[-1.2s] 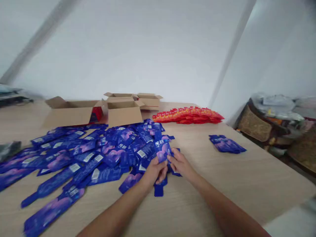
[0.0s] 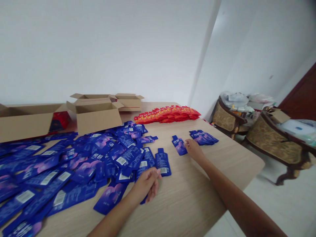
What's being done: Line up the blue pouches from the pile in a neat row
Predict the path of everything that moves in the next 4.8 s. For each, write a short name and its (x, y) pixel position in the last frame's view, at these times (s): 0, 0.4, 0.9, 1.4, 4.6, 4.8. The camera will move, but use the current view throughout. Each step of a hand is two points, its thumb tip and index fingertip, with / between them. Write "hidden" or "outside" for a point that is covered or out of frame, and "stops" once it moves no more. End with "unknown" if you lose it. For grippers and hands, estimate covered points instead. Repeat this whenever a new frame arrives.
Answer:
blue pouch: (180, 145) (188, 140) (192, 140) stops
left hand: (159, 170)/(161, 178) (159, 168)/(160, 177) (156, 165)/(158, 175) (161, 174)/(156, 163) (150, 164)/(150, 184) (144, 159)/(150, 173)
right hand: (185, 142)/(184, 142) (183, 149)/(182, 144) (165, 157)/(169, 150) (159, 154)/(160, 143) (147, 142)/(147, 138) (153, 143)/(148, 140)

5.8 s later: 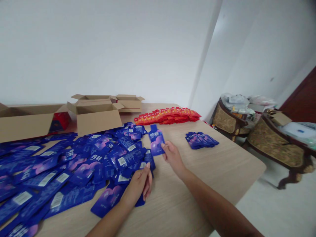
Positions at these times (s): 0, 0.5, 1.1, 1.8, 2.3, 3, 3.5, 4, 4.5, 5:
blue pouch: (157, 141) (205, 138) hidden hidden hidden hidden hidden hidden hidden hidden
blue pouch: hidden hidden hidden (142, 153) (146, 152) (202, 137) hidden hidden hidden hidden
blue pouch: hidden hidden hidden hidden hidden hidden (136, 164) (145, 158) (153, 160) (155, 156)
left hand: (150, 164)/(150, 183) (152, 165)/(153, 181) (148, 163)/(148, 171) (138, 154)/(141, 159) (152, 161)/(150, 159) (154, 166)/(154, 164) (133, 160)/(130, 156) (138, 165)/(139, 167) (147, 159)/(144, 165) (151, 159)/(149, 166)
right hand: (164, 143)/(165, 149) (210, 135)/(210, 141) (171, 144)/(169, 145) (148, 160)/(146, 168) (151, 157)/(151, 159) (205, 135)/(206, 134) (180, 141)/(178, 144) (154, 161)/(150, 159) (160, 152)/(160, 154) (162, 151)/(162, 156)

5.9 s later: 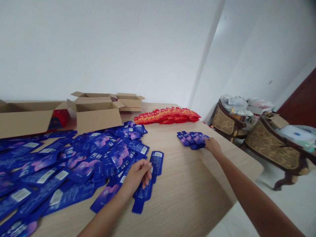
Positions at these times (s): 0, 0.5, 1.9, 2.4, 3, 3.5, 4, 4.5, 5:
blue pouch: (139, 147) (139, 147) (143, 156) (172, 138) (191, 141) (186, 141) stops
blue pouch: (157, 163) (157, 163) (157, 163) (157, 163) (157, 163) (157, 163) (153, 170) (155, 169) (144, 173)
left hand: (153, 162)/(150, 169) (153, 164)/(150, 171) (153, 163)/(150, 174) (147, 157)/(143, 176) (148, 158)/(144, 173) (146, 156)/(143, 172) (146, 157)/(143, 172) (149, 163)/(148, 174) (149, 158)/(151, 159)
right hand: (205, 139)/(205, 140) (182, 140)/(181, 135) (149, 157)/(150, 162) (179, 140)/(177, 144) (196, 139)/(196, 141) (184, 146)/(183, 140) (160, 168)/(150, 159) (156, 177)/(154, 162) (152, 164)/(145, 157)

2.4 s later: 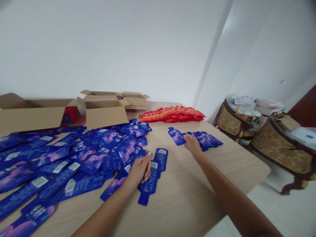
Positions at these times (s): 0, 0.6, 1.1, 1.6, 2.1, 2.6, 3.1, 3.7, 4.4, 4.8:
blue pouch: (177, 136) (195, 140) (191, 139) stops
blue pouch: (160, 159) (160, 159) (160, 159) (159, 163) (160, 163) (153, 162) (152, 151) (203, 137) (202, 139) hidden
left hand: (152, 153)/(149, 170) (153, 153)/(150, 168) (151, 152)/(149, 167) (152, 153)/(149, 167) (154, 159)/(153, 169) (154, 153)/(156, 155) (162, 162)/(159, 166) (159, 160)/(157, 170) (155, 155)/(153, 164) (136, 142)/(136, 150)
right hand: (183, 138)/(181, 142) (200, 138)/(201, 140) (188, 144)/(187, 139) (164, 165)/(154, 155) (160, 173)/(158, 158) (157, 160)/(151, 153) (158, 154)/(159, 160) (209, 133)/(207, 140) (206, 140)/(206, 150) (197, 141)/(197, 148)

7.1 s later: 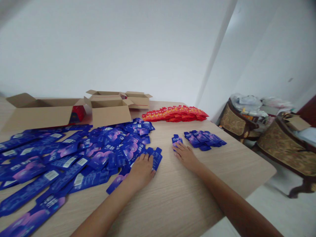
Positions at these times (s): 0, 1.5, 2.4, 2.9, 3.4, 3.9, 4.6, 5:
blue pouch: (178, 144) (184, 141) stops
blue pouch: (155, 160) (150, 148) (191, 139) (192, 139) hidden hidden hidden hidden
blue pouch: hidden hidden (144, 163) (148, 160) (154, 151) (159, 144) (194, 139) (193, 139)
left hand: (154, 171)/(154, 157) (158, 153)/(157, 153) (141, 158)/(136, 159) (149, 168)/(146, 161) (151, 147)/(152, 154) (160, 155)/(157, 159) (132, 147)/(128, 145) (131, 156)/(125, 146)
right hand: (176, 154)/(172, 148) (152, 169)/(156, 170) (191, 140)/(192, 148) (193, 140)/(197, 142) (154, 155)/(152, 160) (159, 155)/(158, 156) (196, 136)/(199, 145) (195, 136)/(195, 138)

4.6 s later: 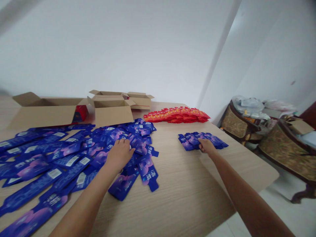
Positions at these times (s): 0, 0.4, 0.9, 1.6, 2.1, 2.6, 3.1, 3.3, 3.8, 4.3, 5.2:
blue pouch: (126, 158) (126, 159) (132, 157) (159, 147) (164, 150) (181, 131) (203, 137) (203, 137) hidden hidden hidden
blue pouch: (148, 172) (148, 172) (148, 172) (148, 172) (148, 172) (148, 172) (148, 172) (148, 172) (152, 174) (150, 153) (151, 153)
blue pouch: (146, 149) (146, 149) (146, 149) (146, 149) (146, 149) (146, 149) (146, 149) (146, 149) (148, 149) (149, 143) (172, 147)
left hand: (134, 148)/(130, 145) (132, 156)/(127, 146) (135, 145)/(131, 146) (150, 148)/(151, 148) (159, 152)/(159, 164) (160, 154)/(159, 172) (152, 158)/(150, 165) (149, 172)/(150, 160) (151, 179)/(153, 155) (144, 143)/(142, 144) (163, 155)/(159, 161)
right hand: (198, 138)/(200, 147) (196, 138)/(196, 139) (153, 162)/(151, 160) (177, 146)/(166, 143) (165, 151)/(163, 153) (185, 135)/(183, 142) (204, 135)/(207, 141) (205, 136)/(210, 143) (166, 154)/(166, 157) (161, 156)/(159, 158) (176, 146)/(177, 154)

